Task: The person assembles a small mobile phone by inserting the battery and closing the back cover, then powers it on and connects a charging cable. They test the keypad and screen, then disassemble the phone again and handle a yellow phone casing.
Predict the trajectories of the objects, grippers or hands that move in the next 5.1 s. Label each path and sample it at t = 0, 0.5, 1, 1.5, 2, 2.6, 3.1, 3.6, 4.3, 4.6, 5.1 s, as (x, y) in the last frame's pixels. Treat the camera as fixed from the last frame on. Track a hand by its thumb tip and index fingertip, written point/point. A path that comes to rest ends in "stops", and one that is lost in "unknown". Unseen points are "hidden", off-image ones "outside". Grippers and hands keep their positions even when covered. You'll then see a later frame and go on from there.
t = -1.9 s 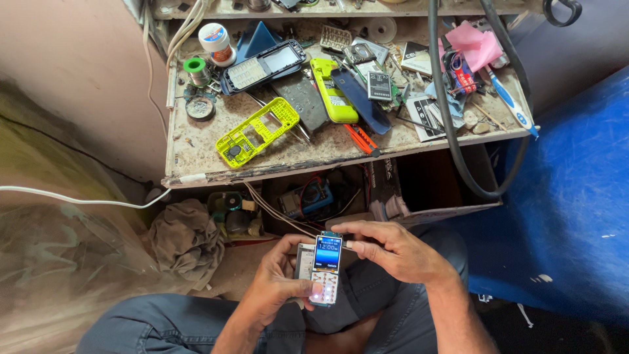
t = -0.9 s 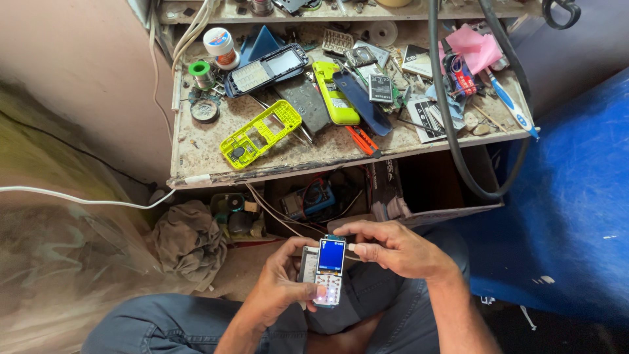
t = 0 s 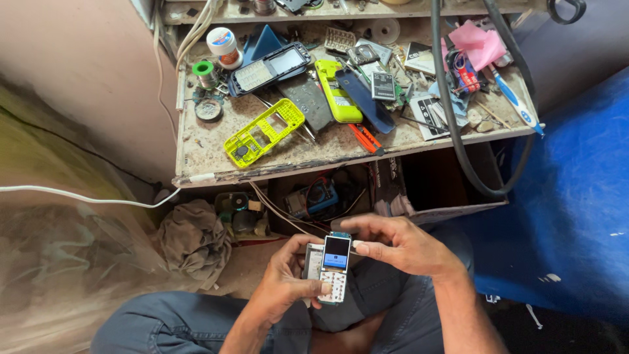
phone circuit board with screen: (335, 269) (324, 252) (327, 252) (327, 253) (329, 253) (330, 239) stops
grey phone battery: (314, 265) (302, 251) (306, 250) (305, 251) (307, 253) (309, 242) stops
white charging cable: (291, 220) (277, 216) stops
left hand: (328, 288)/(323, 245) (319, 273)/(308, 231) (323, 273)/(313, 231) (323, 274)/(312, 231) (327, 274)/(314, 233) (326, 259)/(314, 223) (327, 256)/(314, 220) (328, 263)/(315, 226) stops
right hand: (359, 250)/(343, 228) (338, 266)/(330, 261) (337, 265)/(336, 268) (337, 266)/(336, 268) (335, 264)/(331, 261) (337, 250)/(335, 244) (338, 246)/(335, 242) (336, 254)/(333, 251) stops

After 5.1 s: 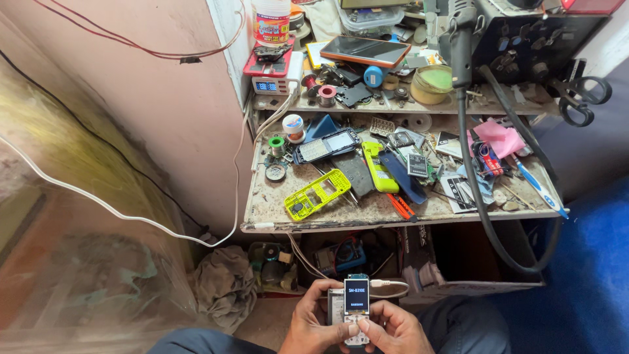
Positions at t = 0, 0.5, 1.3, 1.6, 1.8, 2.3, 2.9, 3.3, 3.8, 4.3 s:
phone circuit board with screen: (357, 309) (356, 311) (363, 320) (364, 321) (366, 325) (364, 324) (369, 307) (438, 292) (490, 323) (502, 323)
grey phone battery: (336, 307) (336, 307) (341, 312) (342, 314) (344, 315) (344, 314) (348, 303) (411, 237) (446, 184) (446, 184)
white charging cable: (314, 269) (314, 269) (316, 271) (316, 273) (318, 274) (318, 272) (312, 270) (314, 273) (345, 279) (333, 272)
left hand: (355, 329)/(344, 287) (355, 330)/(343, 288) (360, 337)/(353, 295) (360, 339)/(354, 295) (359, 342)/(355, 295) (358, 340)/(353, 296) (353, 314)/(347, 282) (395, 240)/(386, 213) (395, 160)/(388, 149) (315, 166)/(308, 129)
right hand: (364, 324)/(361, 319) (365, 324)/(360, 319) (384, 300)/(386, 287) (385, 300)/(384, 288) (385, 303)/(386, 291) (385, 302)/(391, 293) (380, 313)/(375, 307) (450, 291)/(439, 280) (493, 307)/(482, 302) (500, 302)/(493, 303)

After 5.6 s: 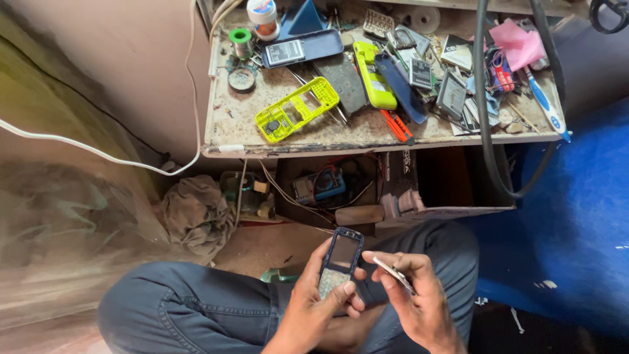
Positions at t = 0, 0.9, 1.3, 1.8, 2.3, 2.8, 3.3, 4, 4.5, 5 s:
phone circuit board with screen: (393, 274) (364, 306) (360, 306) (353, 322) (358, 314) (354, 303) (342, 297) (337, 294) (336, 288) (331, 291)
dark blue phone front housing with keypad: (339, 265) (343, 272) (340, 273) (335, 275) (330, 269) (328, 271) (331, 269) (328, 266) (322, 264) (320, 264)
left hand: (350, 285)/(337, 239) (340, 310)/(332, 253) (341, 307)/(330, 250) (335, 306)/(324, 246) (332, 296)/(314, 240) (330, 296)/(313, 242) (338, 294)/(318, 241) (329, 289)/(310, 240) (326, 287)/(302, 237) (328, 287)/(303, 239)
right hand: (390, 278)/(393, 264) (378, 318)/(364, 291) (382, 324)/(360, 289) (372, 329)/(355, 305) (377, 322)/(353, 286) (374, 320)/(348, 274) (363, 307)/(342, 248) (356, 305)/(338, 251) (353, 305)/(338, 255) (349, 303)/(332, 242)

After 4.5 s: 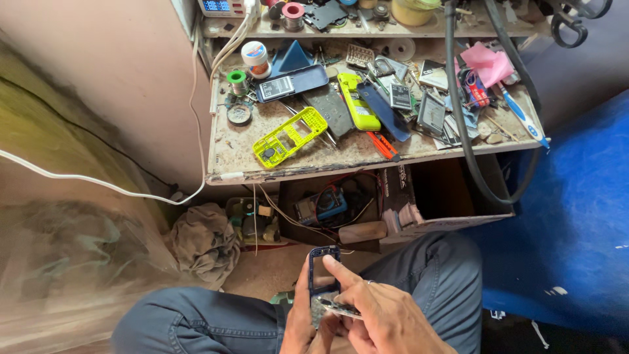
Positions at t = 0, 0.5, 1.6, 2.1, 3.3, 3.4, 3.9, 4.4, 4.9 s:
phone circuit board with screen: (341, 308) (336, 311) (382, 274) (377, 269) (368, 295) (369, 295) (367, 294) (358, 303) (364, 301)
dark blue phone front housing with keypad: (323, 283) (323, 284) (320, 275) (326, 283) (323, 283) (324, 283) (321, 281) (314, 285) (311, 294)
left hand: (332, 308)/(306, 259) (334, 308)/(307, 261) (301, 276)/(306, 242) (312, 293)/(298, 242) (314, 299)/(323, 264) (316, 300)/(324, 270) (312, 297)/(310, 265) (319, 276)/(320, 261) (308, 296)/(308, 258)
right hand: (359, 325)/(340, 274) (355, 323)/(334, 262) (400, 262)/(369, 253) (394, 274)/(375, 253) (343, 324)/(362, 265) (345, 324)/(363, 264) (344, 320)/(364, 265) (331, 318)/(356, 272) (337, 334)/(353, 271)

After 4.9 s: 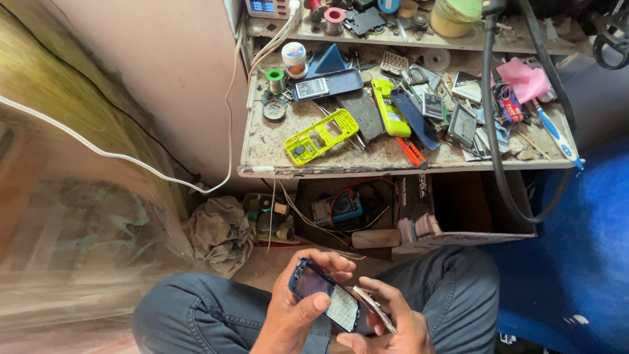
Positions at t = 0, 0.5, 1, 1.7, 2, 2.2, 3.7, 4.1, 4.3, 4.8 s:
phone circuit board with screen: (375, 309) (367, 313) (378, 311) (399, 304) (373, 295) (346, 301) (330, 299) (329, 297) (324, 293) (324, 291)
dark blue phone front housing with keypad: (326, 295) (321, 301) (328, 300) (328, 294) (336, 298) (319, 290) (316, 278) (328, 284) (324, 281) (318, 283)
left hand: (324, 296)/(325, 259) (306, 283)/(307, 270) (253, 245)/(257, 241) (305, 306)/(310, 253) (316, 311)/(319, 257) (322, 320)/(324, 261) (316, 296)/(317, 272) (307, 287)/(309, 274) (308, 288)/(299, 275) (322, 301)/(320, 280)
right hand: (346, 338)/(366, 277) (346, 331)/(365, 280) (353, 335)/(372, 276) (385, 328)/(394, 279) (381, 318)/(377, 291) (345, 322)/(356, 294) (361, 304)/(356, 294) (346, 308)/(339, 293) (343, 305)/(339, 277) (354, 288)/(357, 267)

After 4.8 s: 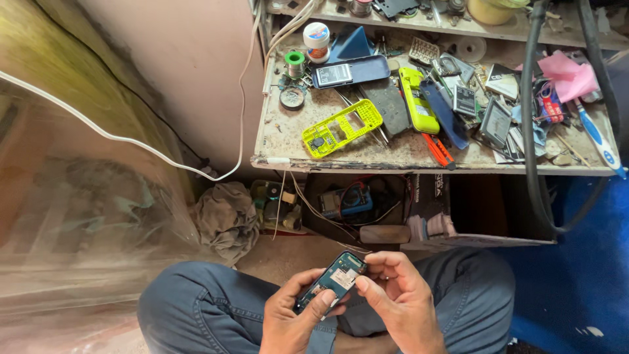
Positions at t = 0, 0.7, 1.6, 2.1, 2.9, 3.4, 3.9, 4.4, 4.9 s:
phone circuit board with screen: (331, 283) (335, 290) (334, 303) (340, 301) (339, 299) (322, 288) (305, 236) (304, 234) (320, 239)
dark blue phone front housing with keypad: (325, 275) (332, 286) (335, 309) (331, 291) (336, 295) (320, 277) (309, 222) (313, 224) (300, 205)
yellow phone casing frame with cutouts: (342, 128) (342, 128) (342, 128) (342, 128) (342, 128) (342, 128) (342, 128) (348, 115) (319, 242)
left hand: (329, 294)/(327, 272) (331, 304)/(326, 287) (326, 309)/(321, 295) (336, 316)/(328, 296) (337, 312)/(327, 296) (310, 293)/(300, 260) (299, 232)/(307, 220) (296, 226)/(306, 213) (272, 231)/(319, 207)
right hand: (362, 283)/(366, 261) (365, 297)/(382, 265) (352, 313)/(355, 295) (361, 289)/(372, 281) (371, 297)/(378, 276) (363, 288)/(356, 274) (381, 194)/(381, 182) (376, 135)/(375, 121) (349, 247)/(338, 237)

